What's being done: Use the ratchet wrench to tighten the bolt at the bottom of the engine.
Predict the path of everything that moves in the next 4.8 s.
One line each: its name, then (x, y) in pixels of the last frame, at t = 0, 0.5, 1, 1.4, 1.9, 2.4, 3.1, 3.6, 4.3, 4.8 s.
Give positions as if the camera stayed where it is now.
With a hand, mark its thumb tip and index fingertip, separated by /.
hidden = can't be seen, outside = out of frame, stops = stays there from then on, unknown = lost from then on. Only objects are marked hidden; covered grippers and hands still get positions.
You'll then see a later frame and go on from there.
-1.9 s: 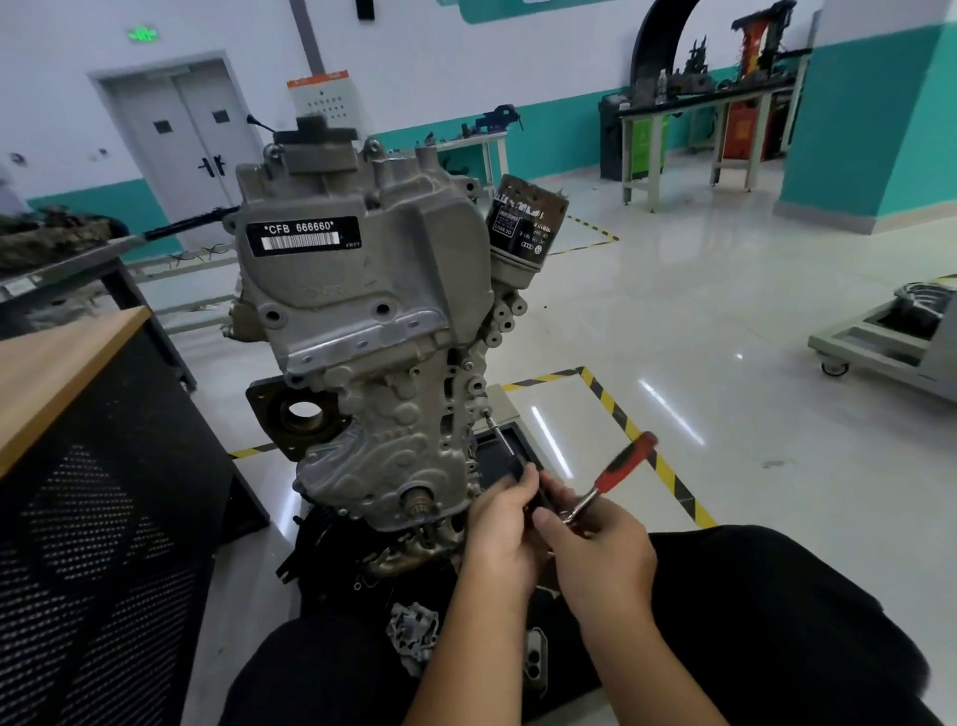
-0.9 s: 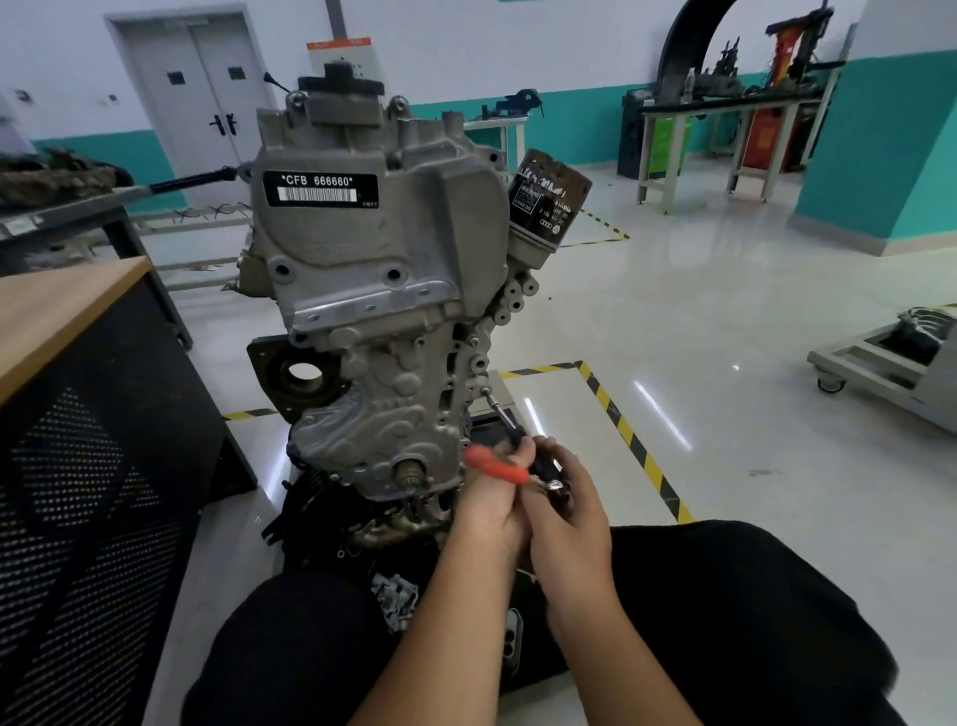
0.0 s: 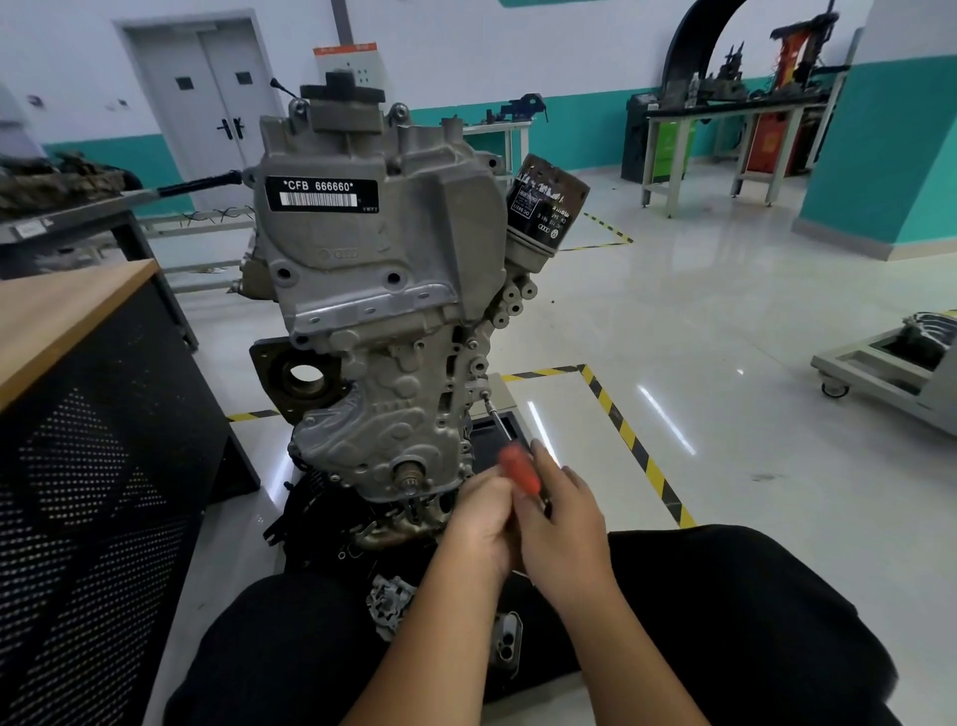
red-handled ratchet wrench with extension: (529, 482) (554, 479) (590, 505) (583, 480) (591, 475) (582, 476) (596, 486) (545, 467) (545, 472) (593, 483)
left hand: (537, 478)/(550, 467) (536, 461)/(541, 462) (528, 455)/(543, 461) (534, 455)/(549, 465) (537, 451)/(552, 467) (545, 457)/(552, 465) (534, 463)/(548, 466) (542, 463)/(553, 464) (544, 463)/(549, 468) (537, 454)/(553, 462)
right hand: (531, 457)/(556, 417) (523, 477)/(537, 457) (552, 495)/(544, 512) (538, 491)/(551, 502) (547, 480)/(545, 507) (536, 488)/(548, 504) (550, 475)/(552, 511) (527, 478)/(550, 489) (536, 471)/(552, 477) (563, 458)/(545, 459)

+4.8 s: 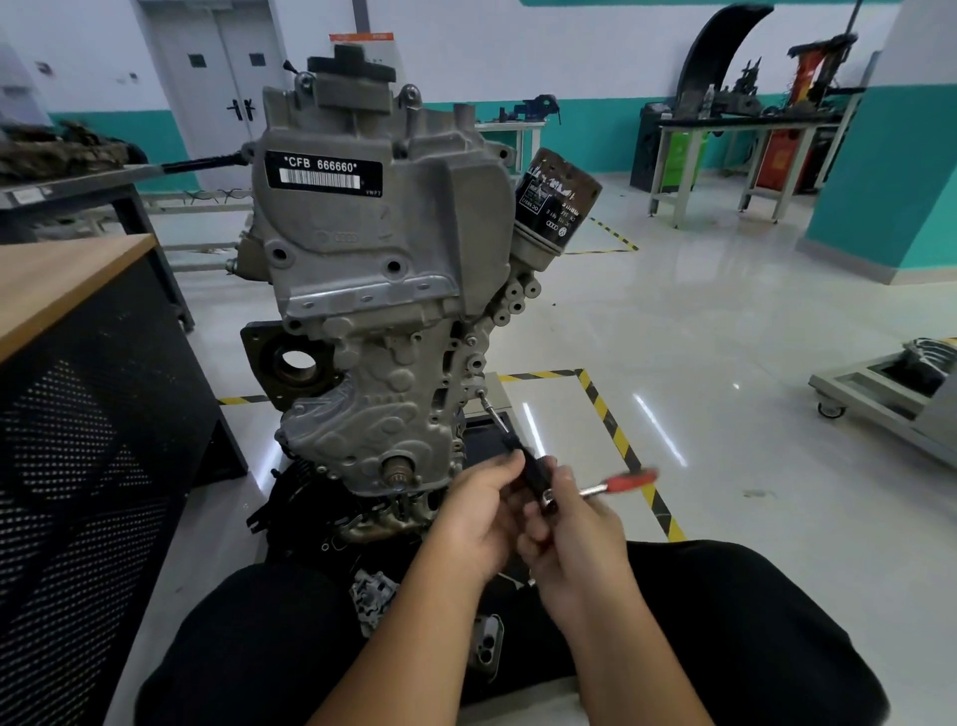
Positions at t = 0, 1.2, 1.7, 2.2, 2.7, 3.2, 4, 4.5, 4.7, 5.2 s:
red-handled ratchet wrench with extension: (586, 491) (590, 502) (571, 451) (588, 489) (567, 499) (572, 487) (585, 491) (588, 500) (565, 485) (533, 513)
left hand: (530, 458)/(546, 467) (533, 461)/(551, 471) (533, 460)/(541, 467) (525, 474)/(544, 473) (531, 475)/(543, 483) (530, 462)/(545, 478) (533, 458)/(554, 475) (538, 469)/(544, 484) stops
right hand: (557, 464)/(539, 463) (550, 486)/(548, 504) (533, 472)/(552, 479) (545, 487)/(548, 512) (529, 488)/(546, 490) (534, 486)/(543, 507) (550, 468)/(544, 484) (551, 473)/(543, 484) (536, 477)/(540, 495) (531, 487)/(527, 486)

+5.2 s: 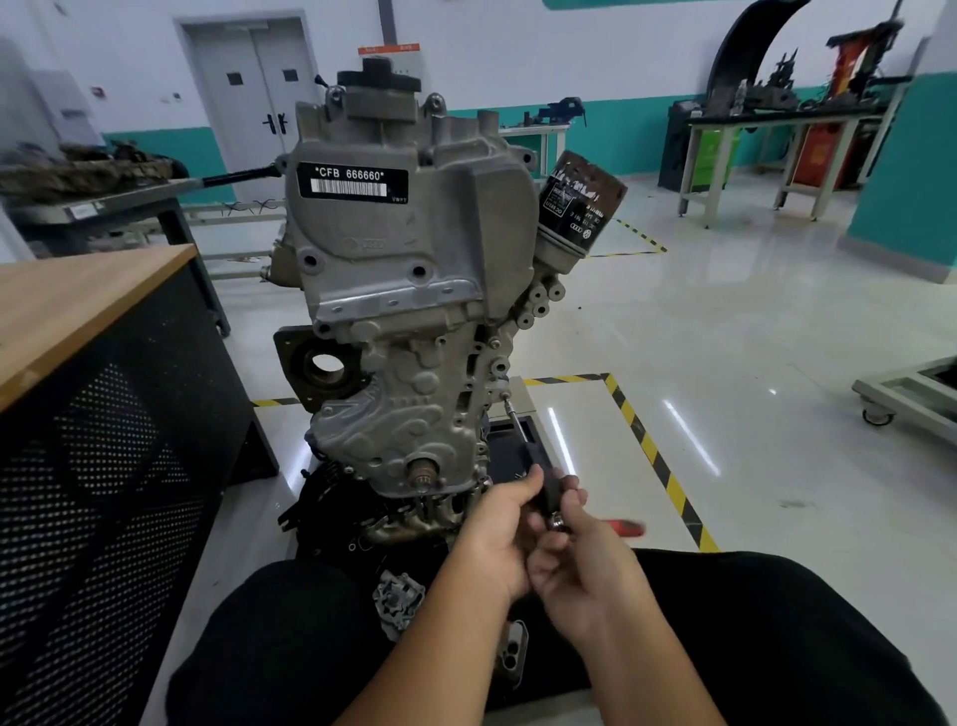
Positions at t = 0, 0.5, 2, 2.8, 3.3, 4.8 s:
red-handled ratchet wrench with extension: (558, 518) (581, 493) (596, 519) (598, 502) (590, 503) (608, 510)
left hand: (550, 473)/(573, 495) (552, 470)/(568, 484) (541, 476)/(554, 488) (550, 476)/(564, 487) (551, 479)/(559, 489) (554, 482)/(565, 480)
right hand: (556, 492)/(552, 490) (541, 497)/(556, 504) (553, 500)/(547, 505) (549, 512)/(561, 500) (543, 511)/(555, 500) (573, 489)/(560, 524)

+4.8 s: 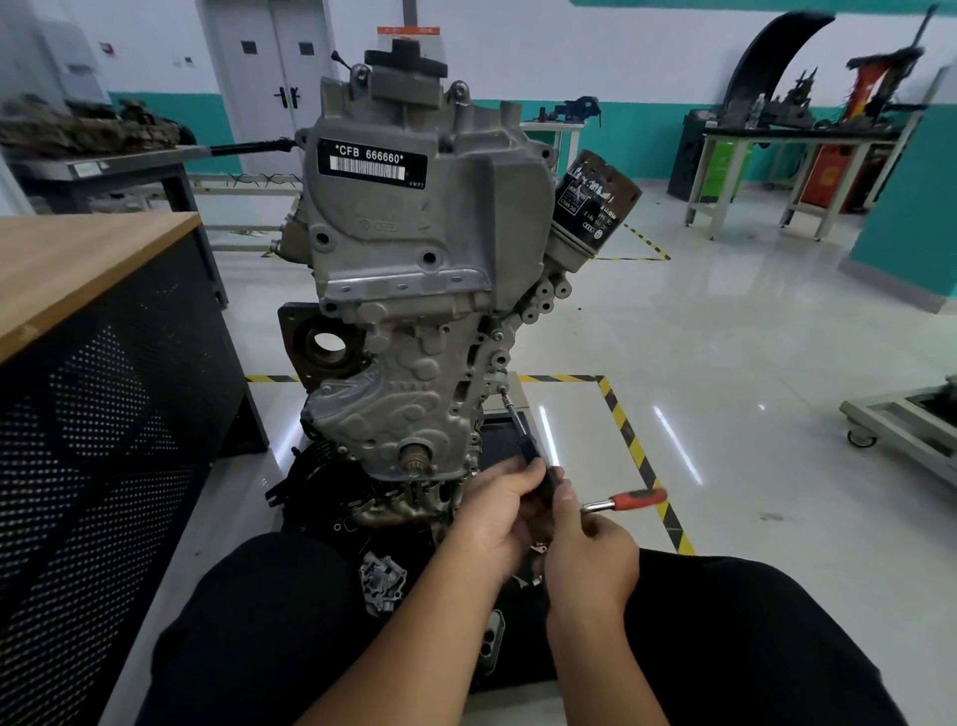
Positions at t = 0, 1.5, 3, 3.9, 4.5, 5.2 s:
red-handled ratchet wrench with extension: (595, 506) (553, 486) (579, 493) (584, 502) (584, 491) (576, 482)
left hand: (544, 476)/(555, 474) (539, 457)/(560, 473) (532, 474)/(551, 476) (529, 467)/(545, 469) (538, 453)/(556, 468) (552, 463)/(559, 472)
right hand: (562, 483)/(547, 517) (566, 477)/(550, 486) (535, 500)/(548, 506) (537, 497)/(544, 501) (545, 472)/(535, 481) (561, 463)/(556, 476)

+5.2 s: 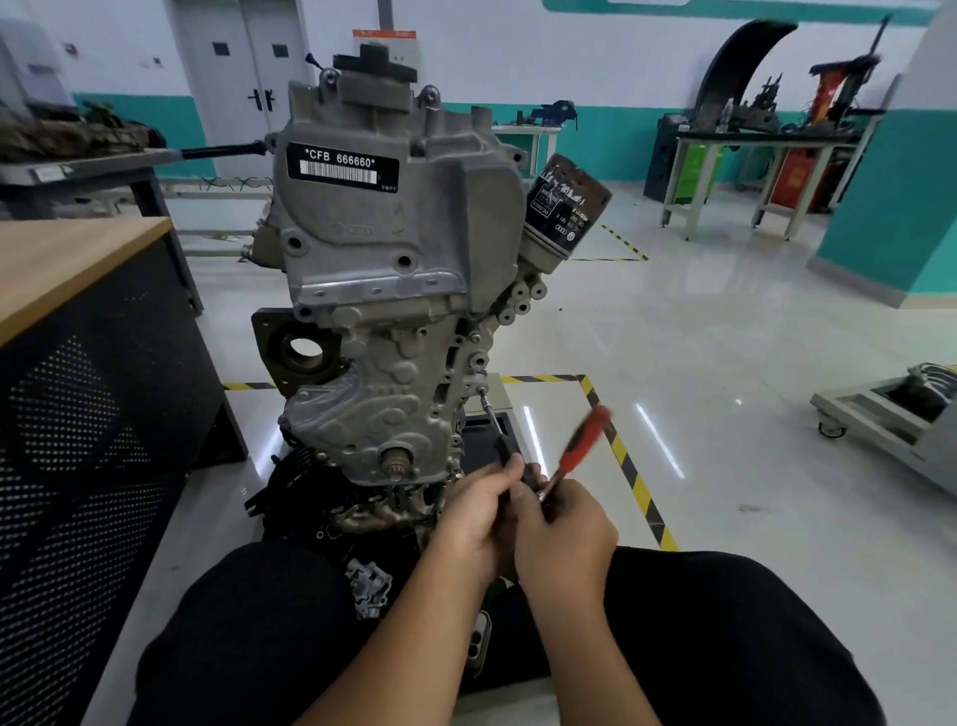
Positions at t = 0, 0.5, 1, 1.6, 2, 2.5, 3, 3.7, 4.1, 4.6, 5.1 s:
red-handled ratchet wrench with extension: (555, 479) (534, 478) (565, 491) (548, 495) (568, 502) (556, 504) (571, 510) (540, 476) (567, 490) (514, 491) (515, 501)
left hand: (532, 462)/(538, 470) (522, 459)/(535, 461) (517, 471)/(533, 471) (519, 472)/(533, 475) (516, 478)/(531, 479) (523, 470)/(526, 471) (518, 463)/(531, 461) (519, 468)/(540, 469) (522, 458)/(533, 459) (527, 454)/(539, 461) (532, 467)/(538, 475)
right hand: (540, 461)/(535, 473) (553, 461)/(535, 461) (536, 473)/(540, 472) (520, 486)/(534, 493) (521, 502)/(541, 502) (521, 495)/(529, 499) (540, 481)/(518, 502) (513, 495)/(530, 499) (524, 488)/(518, 516) (559, 531)/(554, 488) (538, 507)/(506, 529)

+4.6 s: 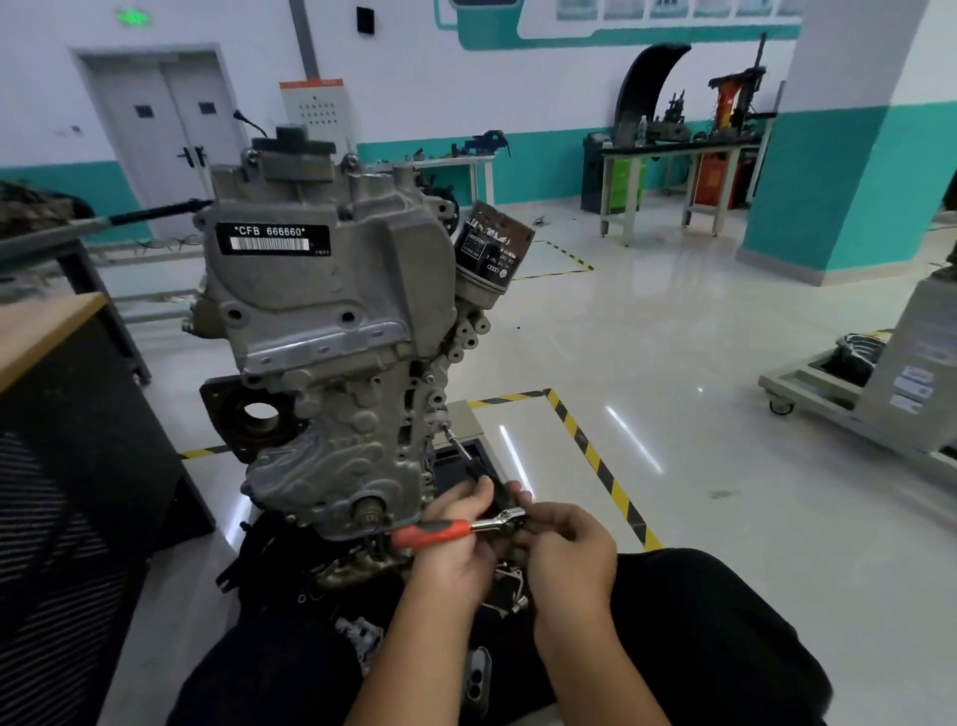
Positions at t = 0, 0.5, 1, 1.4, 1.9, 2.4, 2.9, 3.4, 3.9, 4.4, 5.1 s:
red-handled ratchet wrench with extension: (486, 524) (488, 534) (488, 529) (514, 495) (523, 506) (519, 498) (528, 525) (527, 534) (506, 522) (535, 509) (551, 511)
right hand: (534, 557)/(523, 515) (511, 537)/(483, 564) (501, 518)/(520, 515) (494, 514)/(512, 512) (509, 507)/(515, 510) (508, 506)/(515, 522) (497, 528)/(493, 537) (513, 515)/(494, 523) (515, 504)/(500, 517) (506, 503)/(519, 504) (511, 494)/(506, 510)

